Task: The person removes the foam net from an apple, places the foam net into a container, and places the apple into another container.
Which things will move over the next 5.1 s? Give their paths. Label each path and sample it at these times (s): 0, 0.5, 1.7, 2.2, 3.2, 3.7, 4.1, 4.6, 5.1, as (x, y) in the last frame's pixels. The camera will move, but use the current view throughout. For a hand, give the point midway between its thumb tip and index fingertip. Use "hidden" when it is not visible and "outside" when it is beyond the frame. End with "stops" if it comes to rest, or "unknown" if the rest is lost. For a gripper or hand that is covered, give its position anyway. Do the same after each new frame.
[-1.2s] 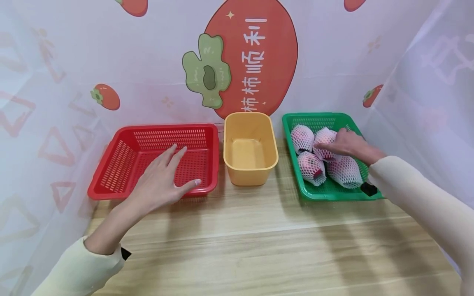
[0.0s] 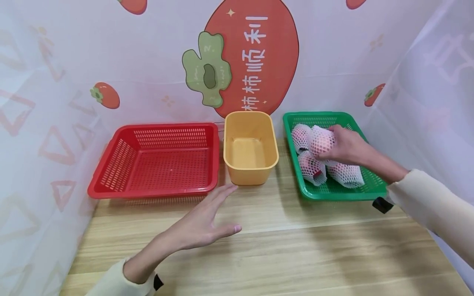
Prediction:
red apple: (322, 144) (306, 168) (276, 220) (274, 220) (266, 222) (262, 223) (258, 222) (255, 223) (247, 223)
white foam net: (321, 143) (304, 168) (274, 219) (272, 221) (265, 223) (263, 223) (259, 223) stops
left hand: (236, 206) (247, 208) (253, 211) (255, 217) (256, 223) (255, 223) (252, 225) (249, 225) (245, 224)
right hand: (319, 145) (300, 171) (272, 221) (269, 221) (262, 225) (258, 224) (252, 223) (252, 223) (255, 222)

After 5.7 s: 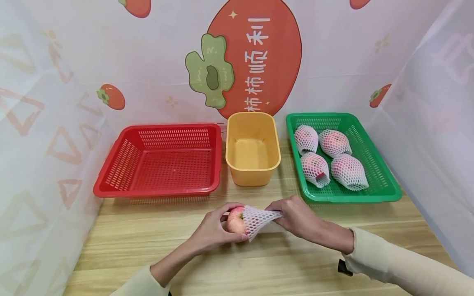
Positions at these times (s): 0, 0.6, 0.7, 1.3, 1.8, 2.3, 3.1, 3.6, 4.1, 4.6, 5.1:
red apple: (239, 222) (224, 212) (221, 209) (207, 184) (196, 152) (195, 138) (195, 144) (198, 147) (199, 150) stops
white foam net: (258, 220) (267, 184) (267, 177) (259, 142) (253, 124) (248, 118) (250, 141) stops
left hand: (242, 223) (223, 211) (220, 209) (204, 183) (193, 149) (191, 134) (192, 141) (196, 148) (197, 150) (194, 147) (199, 153)
right hand: (265, 217) (273, 183) (273, 175) (263, 140) (254, 122) (248, 115) (256, 115) (286, 129) (307, 162) (307, 169) (306, 168)

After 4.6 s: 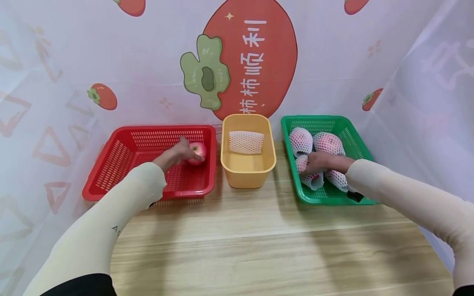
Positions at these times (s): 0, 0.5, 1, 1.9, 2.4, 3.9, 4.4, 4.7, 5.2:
red apple: (308, 169) (307, 168) (310, 162) (303, 162) (289, 194) (264, 234) stops
white foam net: (310, 173) (308, 172) (311, 165) (302, 165) (290, 198) (262, 235) stops
left hand: (188, 148) (194, 155) (185, 149) (192, 152) (210, 177) (233, 228) (245, 229) (247, 228) (250, 231)
right hand: (302, 171) (301, 170) (309, 164) (300, 162) (280, 190) (262, 233) stops

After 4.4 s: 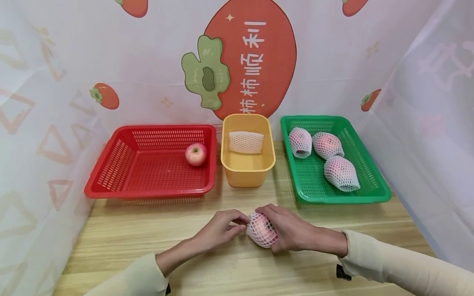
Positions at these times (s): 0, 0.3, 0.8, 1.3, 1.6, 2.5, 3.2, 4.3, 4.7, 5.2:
red apple: (263, 229) (262, 230) (260, 229) (259, 228) (256, 228) (246, 225) (236, 221) (205, 186) (182, 153) (173, 140)
white foam net: (261, 229) (261, 230) (259, 230) (260, 230) (261, 229) (259, 228) (263, 222) (259, 155) (249, 140) (247, 138)
left hand: (244, 227) (247, 226) (250, 230) (253, 229) (254, 230) (248, 227) (240, 223) (204, 186) (180, 152) (172, 138)
right hand: (262, 231) (261, 231) (259, 230) (257, 227) (256, 227) (258, 223) (269, 216) (263, 152) (254, 137) (249, 132)

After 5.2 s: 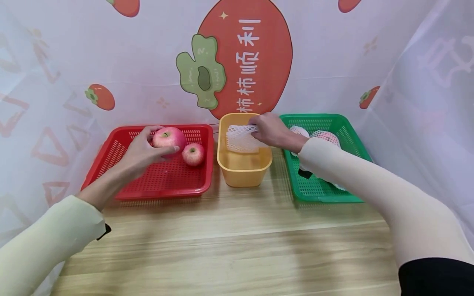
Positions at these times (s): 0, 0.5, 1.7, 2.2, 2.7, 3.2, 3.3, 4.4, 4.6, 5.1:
red apple: (169, 141) (161, 140) (165, 153) (167, 155) stops
white foam net: (244, 137) (243, 140) (240, 162) stops
red apple: (335, 169) (335, 169) (335, 169) (335, 169) (335, 169) (333, 169) (333, 169) (333, 165) (331, 162) (327, 155)
white foam net: (336, 171) (336, 171) (336, 171) (336, 171) (336, 171) (334, 171) (334, 171) (334, 167) (332, 164) (327, 157)
left hand: (167, 138) (162, 134) (164, 150) stops
right hand: (245, 131) (241, 135) (272, 128) (320, 146) (331, 166) (331, 172) (331, 173) (335, 167) (334, 164) (329, 158)

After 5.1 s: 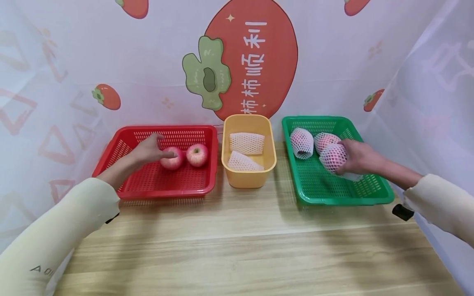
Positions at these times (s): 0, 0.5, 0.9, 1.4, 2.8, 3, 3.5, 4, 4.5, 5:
red apple: (335, 158) (327, 160) (316, 163) (300, 175) (267, 217) (266, 219) (264, 221) (261, 224) (258, 223) (256, 223)
white foam net: (336, 160) (327, 160) (316, 164) (299, 175) (266, 217) (265, 219) (263, 221) (260, 224) stops
left hand: (164, 145) (172, 144) (183, 153) (193, 165) (228, 221) (229, 223) (232, 222) (240, 223) (244, 223) (249, 223)
right hand: (334, 160) (324, 162) (313, 166) (295, 178) (263, 219) (263, 222) (262, 222) (259, 225) (256, 226) (254, 224)

